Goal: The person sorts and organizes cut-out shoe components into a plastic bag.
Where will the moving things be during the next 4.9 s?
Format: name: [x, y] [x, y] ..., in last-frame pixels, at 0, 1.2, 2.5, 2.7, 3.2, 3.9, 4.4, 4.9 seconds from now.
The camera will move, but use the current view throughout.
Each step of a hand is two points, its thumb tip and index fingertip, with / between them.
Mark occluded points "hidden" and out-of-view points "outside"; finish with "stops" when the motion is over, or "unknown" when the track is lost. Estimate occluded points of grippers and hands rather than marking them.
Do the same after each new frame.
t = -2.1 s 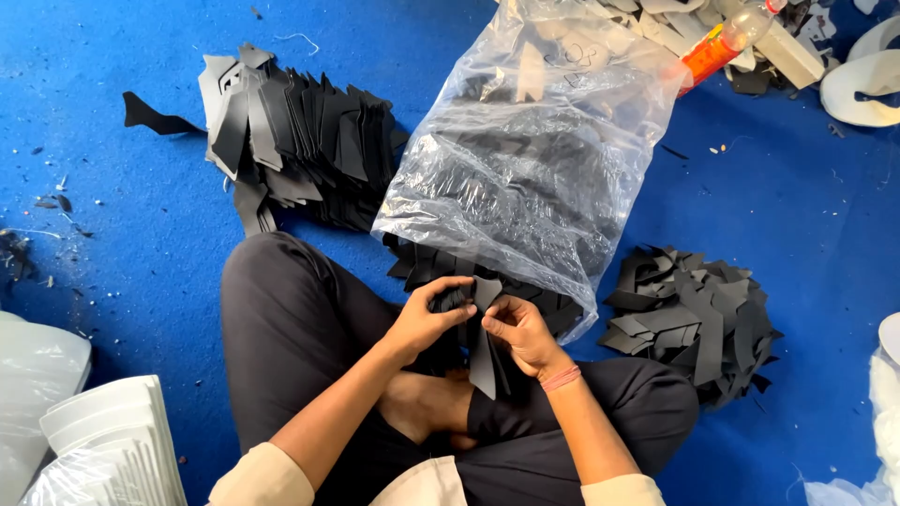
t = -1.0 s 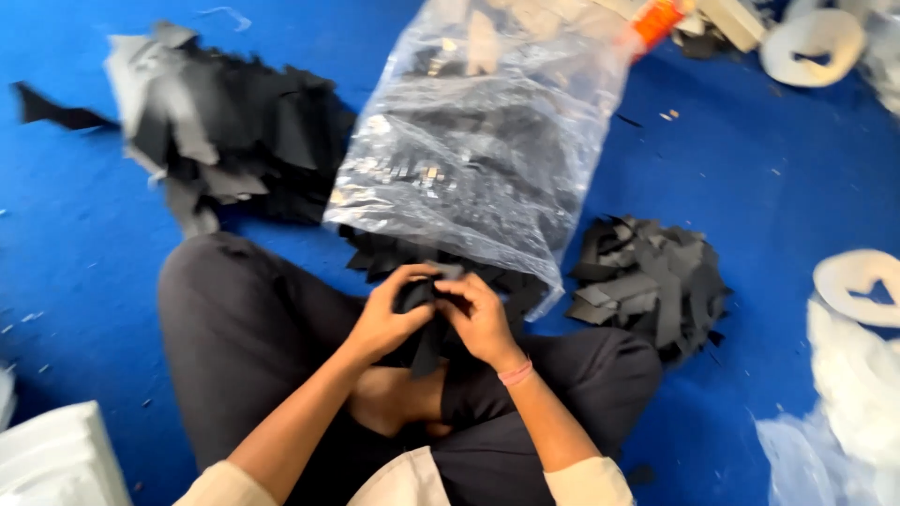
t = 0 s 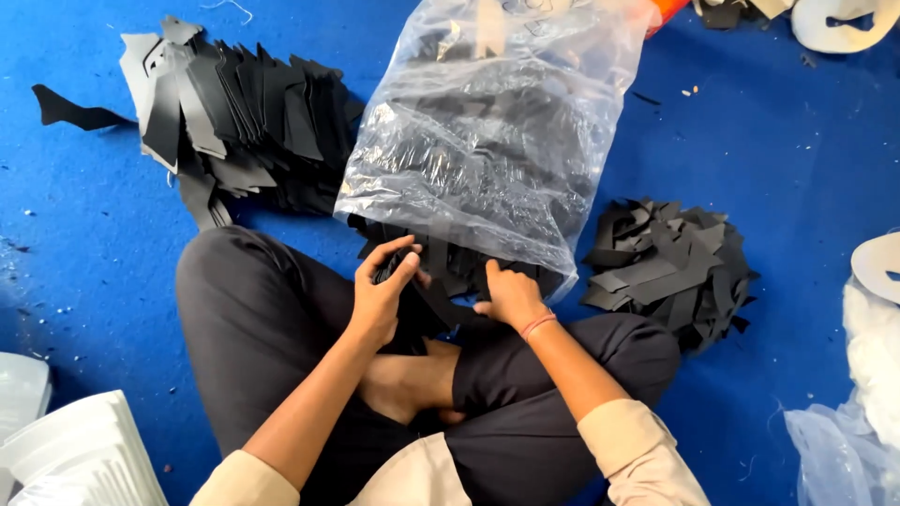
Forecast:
stack of black cut-out pieces: [405, 281] [418, 287] [409, 278] [416, 286] [406, 280] [415, 274] [393, 276] [383, 273]
black cut-out shoe piece: [471, 288] [698, 263] hidden hidden hidden hidden hidden hidden
black cut-out shoe piece: hidden hidden [446, 274] [430, 276] [458, 300] hidden hidden hidden
black cut-out shoe piece: hidden hidden hidden hidden hidden hidden [461, 310] [466, 286]
left hand: [415, 258]/[414, 240] [444, 277]/[435, 262] [426, 267]/[422, 247] [431, 279]/[427, 247] [424, 278]/[425, 253] [407, 250]/[398, 233] [372, 241]/[361, 228] [361, 240]/[346, 221]
right hand: [479, 307]/[492, 275] [723, 266]/[728, 256] [461, 281]/[459, 264] [439, 294]/[443, 276] [474, 312]/[467, 283] [590, 249]/[599, 253] [477, 332]/[501, 312] [485, 286]/[492, 276]

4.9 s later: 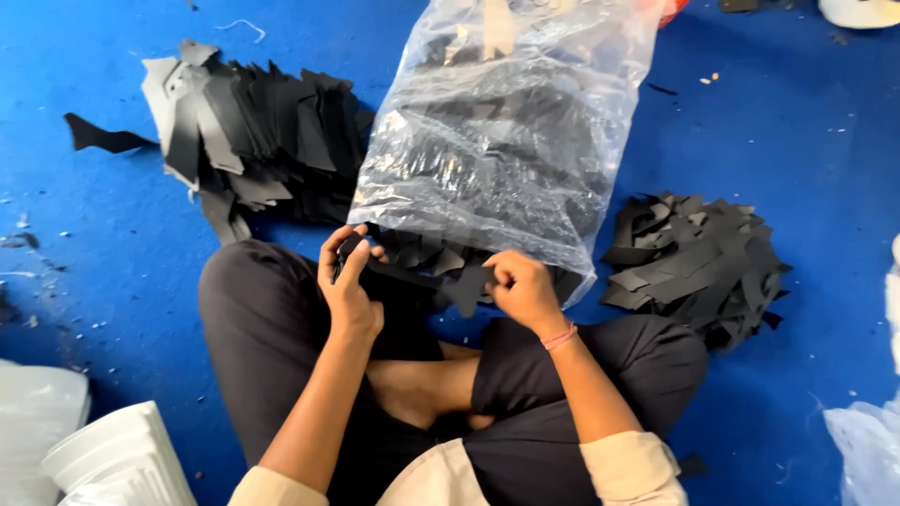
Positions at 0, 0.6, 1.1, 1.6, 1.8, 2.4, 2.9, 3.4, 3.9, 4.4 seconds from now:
stack of black cut-out pieces: [387, 278] [411, 275] [382, 281] [392, 281] [391, 279] [395, 289] [422, 300] [414, 297] [417, 292] [431, 290]
black cut-out shoe piece: [471, 287] [755, 259] hidden hidden hidden hidden hidden hidden hidden hidden
black cut-out shoe piece: hidden hidden hidden hidden [453, 315] [502, 249] [443, 292] hidden hidden hidden
black cut-out shoe piece: hidden hidden hidden hidden hidden hidden hidden [541, 285] [542, 281] [465, 286]
left hand: [363, 246]/[349, 228] [386, 243]/[373, 227] [355, 246]/[340, 236] [366, 244]/[353, 235] [366, 247]/[352, 236] [366, 250]/[362, 237] [436, 295]/[435, 261] [417, 278]/[414, 257] [417, 273]/[410, 252] [451, 297]/[447, 262]
right hand: [491, 286]/[497, 276] [737, 267]/[756, 277] [438, 302]/[432, 290] [448, 314]/[443, 286] [445, 334]/[454, 306] [518, 296]/[517, 277] [482, 337]/[460, 320] [550, 288]/[556, 265] [528, 291]/[551, 255] [474, 299]/[462, 278]

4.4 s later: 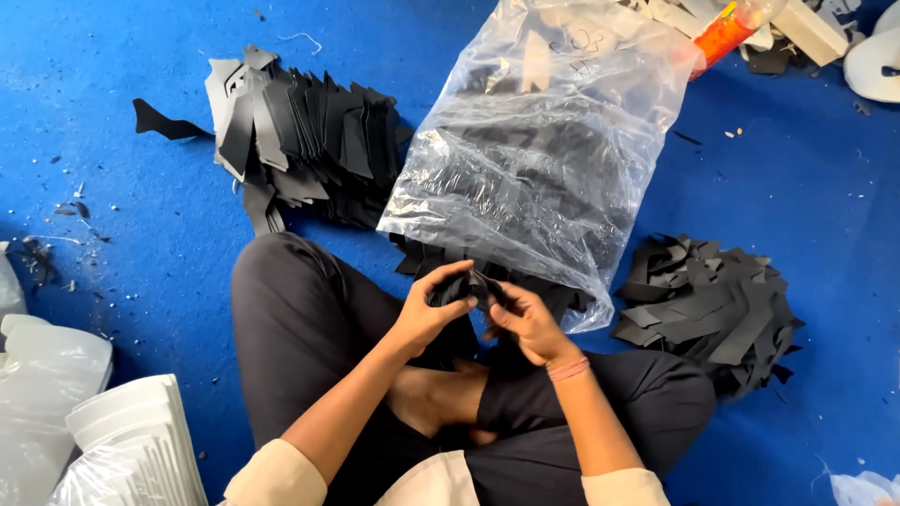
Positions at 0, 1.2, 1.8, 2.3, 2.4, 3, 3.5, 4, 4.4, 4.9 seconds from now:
stack of black cut-out pieces: [453, 294] [478, 310] [439, 284] [419, 286] [419, 283] [401, 282] [405, 282] [400, 281] [396, 278] [398, 273]
clear plastic bag of black pieces: [534, 157] [534, 157] [534, 144] [537, 147] [540, 142] [557, 159] [562, 166] [549, 153] [541, 159] [541, 159]
black cut-out shoe piece: [485, 295] [511, 311] hidden hidden hidden hidden hidden hidden hidden hidden
left hand: [471, 302]/[471, 268] [493, 324]/[498, 303] [449, 271]/[445, 254] [420, 257]/[407, 239] [427, 258]/[412, 239] [348, 239]/[356, 221] [355, 239]/[364, 226] [352, 234]/[358, 225] [351, 231]/[357, 222] [359, 234]/[362, 220]
right hand: [493, 308]/[483, 288] [492, 331]/[504, 315] [585, 253]/[604, 241] [513, 282]/[535, 245] [527, 270]/[559, 230] [411, 274]/[429, 229] [405, 260]/[408, 239] [472, 249]/[467, 236] [517, 261]/[515, 233] [477, 274]/[485, 276]

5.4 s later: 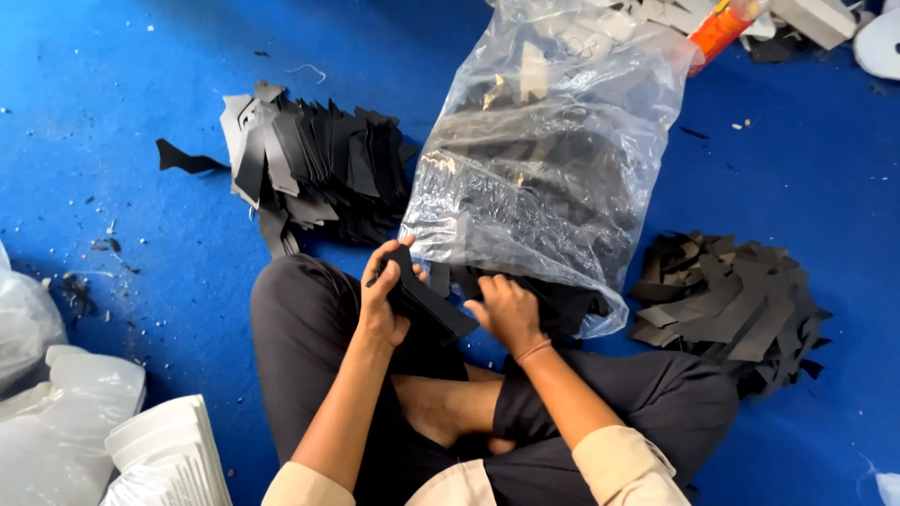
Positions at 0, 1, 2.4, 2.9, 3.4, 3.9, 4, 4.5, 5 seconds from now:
stack of black cut-out pieces: [425, 299] [425, 303] [375, 295] [381, 288] [400, 304] [426, 317] [421, 312] [414, 308] [414, 315]
black cut-out shoe piece: hidden hidden hidden [451, 315] [472, 290] [466, 313] [473, 290] [433, 300] hidden
left hand: [390, 262]/[393, 240] [396, 267]/[401, 245] [318, 264]/[323, 245] [325, 261]/[329, 240] [363, 269]/[360, 244] [440, 311]/[441, 282] [433, 301]/[432, 276] [412, 296]/[416, 269] [420, 323]/[431, 279]
right hand: [467, 304]/[483, 286] [519, 287]/[522, 271] [442, 309]/[439, 307] [458, 336]/[453, 310] [487, 304]/[486, 282] [466, 320]/[462, 313] [490, 298]/[492, 290] [456, 331]/[449, 321] [450, 335]/[445, 333]

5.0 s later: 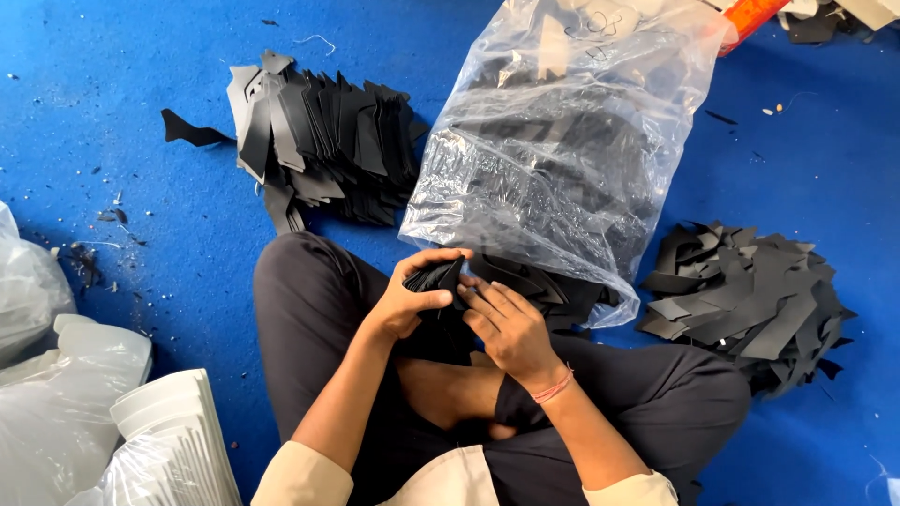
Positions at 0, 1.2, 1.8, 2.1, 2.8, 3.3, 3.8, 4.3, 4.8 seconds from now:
stack of black cut-out pieces: [439, 292] [445, 295] [390, 228] [327, 157] hidden hidden hidden hidden hidden
black cut-out shoe piece: hidden [477, 312] [579, 278] [549, 282] [488, 327] [498, 330] [470, 334] stops
left hand: [445, 300]/[457, 256] [458, 293]/[461, 259] [397, 197]/[404, 155] [343, 124]/[350, 62] [497, 295]/[507, 276] [511, 325]/[517, 287] [400, 168]/[376, 108] [327, 138]/[328, 75] [201, 95]/[149, 74]
right hand: [475, 314]/[470, 312] [465, 337]/[478, 300] [557, 300]/[572, 297] [534, 307]/[550, 292] [468, 352]/[472, 325] [478, 350]/[479, 324] [460, 353]/[487, 348] stops

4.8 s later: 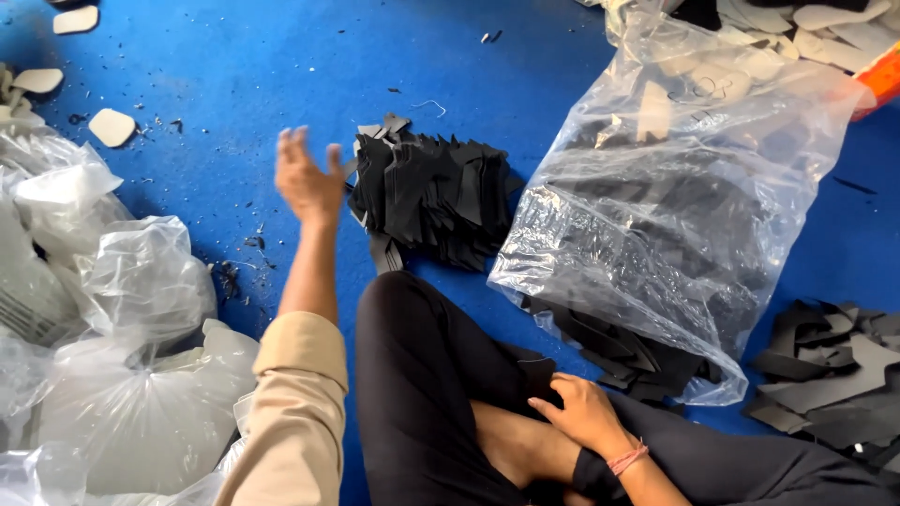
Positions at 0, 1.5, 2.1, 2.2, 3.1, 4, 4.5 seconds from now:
clear plastic bag of black pieces: [669, 211] [637, 207] [657, 204] [648, 201] [650, 206] stops
black cut-out shoe piece: [539, 379] [507, 292] [522, 312] [523, 308] [483, 273] [532, 322] [530, 325]
left hand: [336, 148]/[304, 133] [517, 294]/[520, 265] [528, 317]/[536, 299] [530, 315]/[538, 297] [494, 268]/[490, 244] [553, 335]/[547, 304] [554, 350]/[556, 326]
right hand: [531, 401]/[557, 397] [596, 281]/[611, 270] [646, 283]/[687, 272] [618, 294]/[646, 279] [529, 339]/[531, 333] [555, 354]/[570, 333] [560, 354]/[574, 329]

